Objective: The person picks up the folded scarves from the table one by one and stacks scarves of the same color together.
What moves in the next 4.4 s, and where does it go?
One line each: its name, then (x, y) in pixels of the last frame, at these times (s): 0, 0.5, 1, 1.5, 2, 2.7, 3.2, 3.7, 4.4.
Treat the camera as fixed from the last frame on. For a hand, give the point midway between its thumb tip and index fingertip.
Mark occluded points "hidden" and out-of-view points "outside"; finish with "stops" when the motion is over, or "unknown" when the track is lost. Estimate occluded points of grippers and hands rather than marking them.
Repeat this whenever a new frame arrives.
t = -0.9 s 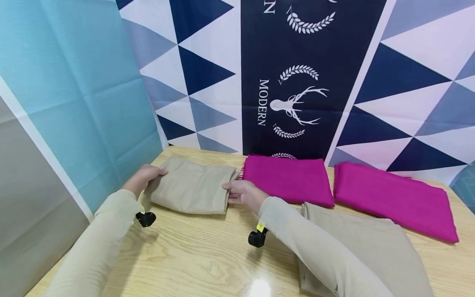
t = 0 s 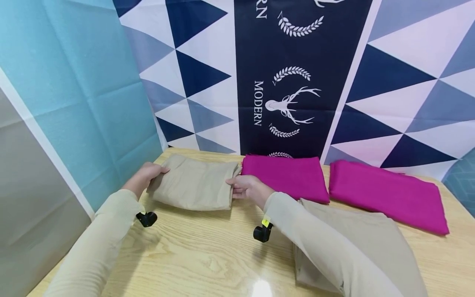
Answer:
folded beige scarf: (194, 183) (198, 183) (200, 183) (201, 183) (204, 184) (213, 184) (220, 185) (227, 187) (231, 186)
left hand: (173, 170) (175, 170) (177, 171) (179, 171) (182, 172) (190, 172) (196, 175) (202, 177) (205, 176)
right hand: (232, 182) (238, 181) (240, 180) (242, 180) (246, 179) (255, 178) (262, 177) (269, 178) (275, 177)

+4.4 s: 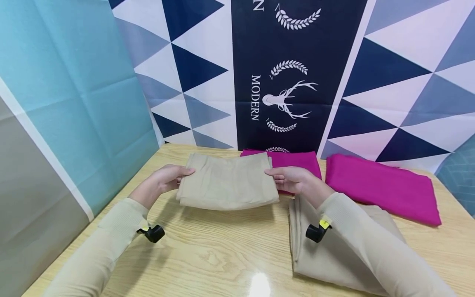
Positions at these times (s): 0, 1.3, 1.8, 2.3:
folded beige scarf: (229, 181) (247, 181) (253, 182) (261, 183)
left hand: (203, 172) (218, 170) (222, 171) (228, 171)
right hand: (273, 172) (293, 173) (299, 174) (309, 173)

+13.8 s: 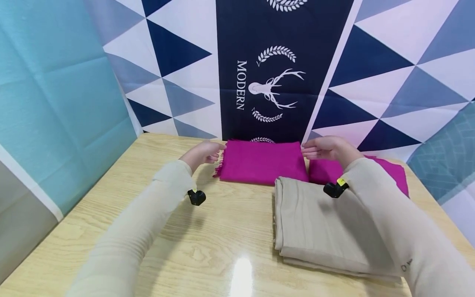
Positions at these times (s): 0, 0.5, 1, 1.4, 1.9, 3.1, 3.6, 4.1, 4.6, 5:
left hand: (230, 149) (231, 149) (232, 153) (233, 155) (235, 154) (238, 155) (238, 155) (236, 153) (233, 150) (233, 147)
right hand: (310, 146) (308, 150) (308, 153) (306, 153) (306, 158) (305, 158) (305, 157) (306, 154) (303, 149) (304, 147)

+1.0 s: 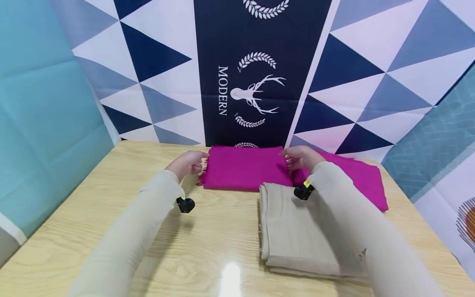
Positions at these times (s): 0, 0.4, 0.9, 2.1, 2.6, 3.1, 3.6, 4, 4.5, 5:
left hand: (216, 159) (218, 160) (219, 159) (222, 160) (222, 160) (220, 159) (216, 155) (217, 153) (217, 151) (213, 149)

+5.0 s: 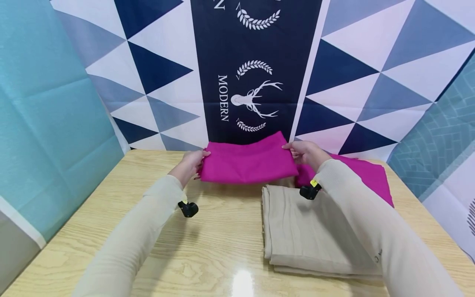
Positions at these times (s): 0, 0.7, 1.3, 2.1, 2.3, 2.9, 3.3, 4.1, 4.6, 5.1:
folded magenta fringed scarf: (248, 162) (243, 165) (239, 168) (237, 171) (236, 172) (231, 173) (227, 174) (218, 180) (214, 181) (210, 183)
left hand: (216, 153) (213, 156) (208, 160) (205, 163) (204, 162) (198, 161) (193, 164) (186, 167) (183, 167) (179, 169)
right hand: (289, 149) (287, 152) (286, 155) (285, 157) (284, 157) (279, 157) (276, 159) (269, 164) (265, 166) (260, 167)

